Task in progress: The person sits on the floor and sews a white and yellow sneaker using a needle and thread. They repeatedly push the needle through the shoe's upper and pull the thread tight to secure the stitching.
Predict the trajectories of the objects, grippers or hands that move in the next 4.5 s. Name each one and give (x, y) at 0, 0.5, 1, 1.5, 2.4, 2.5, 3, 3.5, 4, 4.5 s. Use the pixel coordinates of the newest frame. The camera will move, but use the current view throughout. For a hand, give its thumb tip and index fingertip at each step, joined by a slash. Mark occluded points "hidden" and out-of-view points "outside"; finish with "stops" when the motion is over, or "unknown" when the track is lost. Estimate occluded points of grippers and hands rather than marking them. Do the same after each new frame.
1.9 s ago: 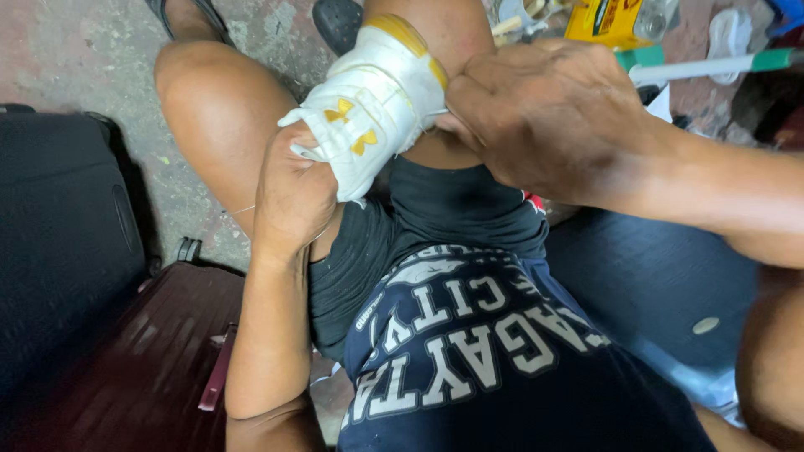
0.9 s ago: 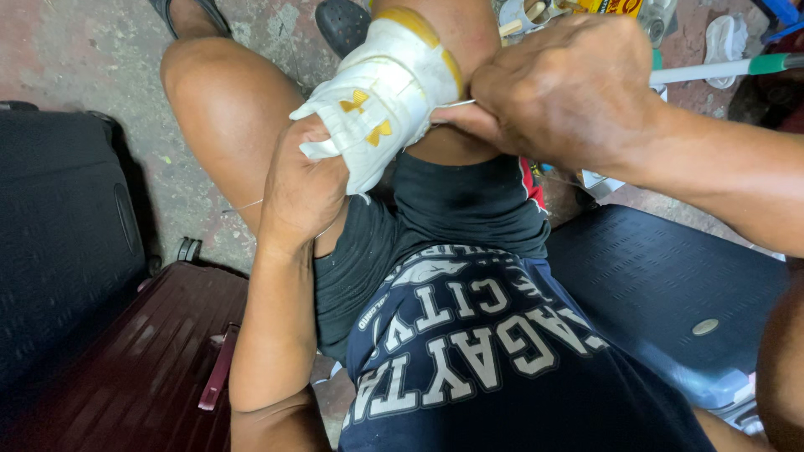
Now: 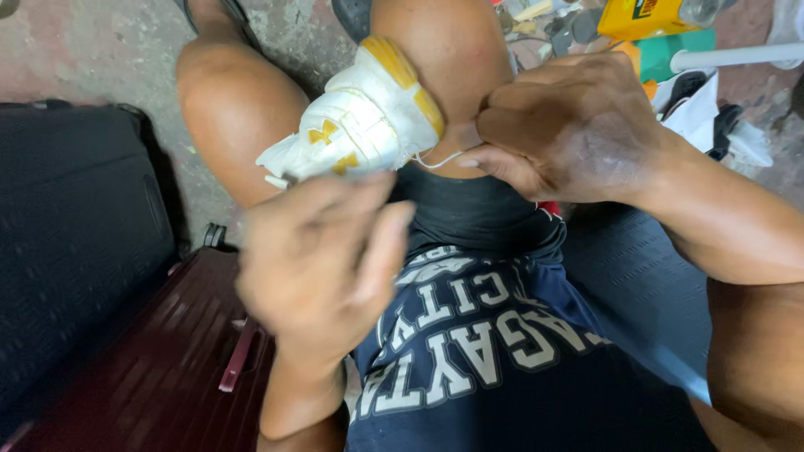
sewing awl needle: (488, 106) (468, 109) (457, 97) (452, 124) (490, 154) (494, 157) (517, 175) (516, 159) (464, 193) (557, 155)
white thread: (437, 163) (420, 141) (402, 147) (410, 158) (367, 161) (382, 165) (430, 187) (400, 176) (397, 170) (435, 189)
left hand: (384, 203)/(366, 184) (421, 155)/(408, 136) (408, 146)/(404, 145) (440, 135)/(436, 111) (331, 169)/(314, 129) (331, 168)/(311, 120) (453, 201)/(412, 107) (413, 188)/(356, 127) (378, 171)/(331, 126) (458, 195)/(397, 111)
right hand: (466, 165)/(505, 137) (461, 128)/(507, 106) (461, 119)/(485, 94) (456, 142)/(484, 119) (436, 162)/(448, 130) (442, 159)/(453, 145) (464, 193)/(472, 192) (440, 180)/(436, 149) (413, 186)/(421, 172) (495, 190)/(500, 170)

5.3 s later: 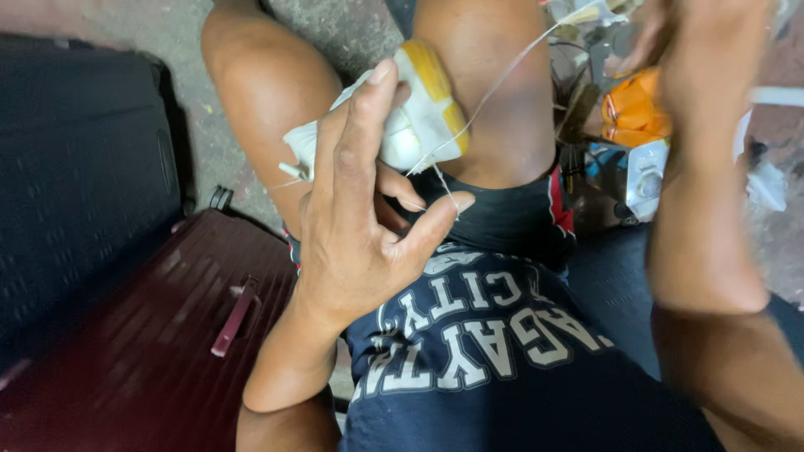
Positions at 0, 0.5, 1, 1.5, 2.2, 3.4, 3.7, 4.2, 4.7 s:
white and yellow sneaker: (392, 116) (392, 116) (392, 116) (392, 116) (376, 123) (384, 114) (391, 117) (370, 125) (373, 127)
sewing awl needle: hidden hidden hidden hidden hidden (568, 98) (611, 103) (463, 159) (569, 52)
white thread: (462, 131) (461, 158) (441, 171) (338, 226) (336, 225) (504, 131) (514, 137) (259, 180) (478, 119)
left hand: (467, 195)/(372, 78) (445, 182)/(368, 77) (289, 199)/(263, 170) (306, 189)/(288, 218) (321, 172)/(302, 161) (347, 156)/(347, 135) (359, 168)/(366, 151) (375, 171)/(370, 146) (322, 191)/(350, 162)

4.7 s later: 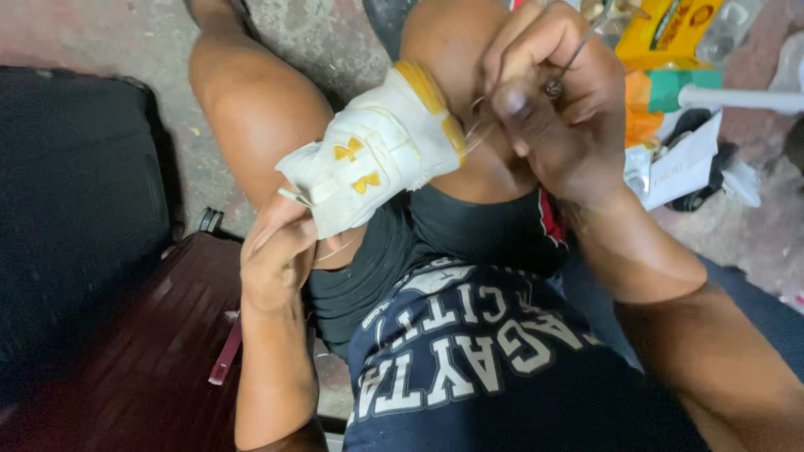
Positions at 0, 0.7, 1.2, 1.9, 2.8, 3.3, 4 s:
white and yellow sneaker: (372, 148) (416, 128) (432, 116) (442, 106) (437, 113) (436, 110) (450, 113)
sewing awl needle: (560, 75) (526, 105) (529, 98) (471, 147) (483, 140) (485, 135) (491, 142)
white thread: (475, 138) (490, 170) (494, 164) (498, 39) stops
left hand: (324, 211)/(349, 181) (420, 154)/(411, 143) (438, 141)/(431, 130) (437, 125)/(429, 122) (443, 128)/(431, 119) (430, 137)/(431, 130) (445, 138)/(439, 130)
right hand: (493, 101)/(506, 107) (469, 128)/(494, 116) (478, 121)/(495, 108) (513, 163)/(501, 145) (520, 176)/(504, 139) (512, 154)/(524, 139) (514, 154)/(532, 144)

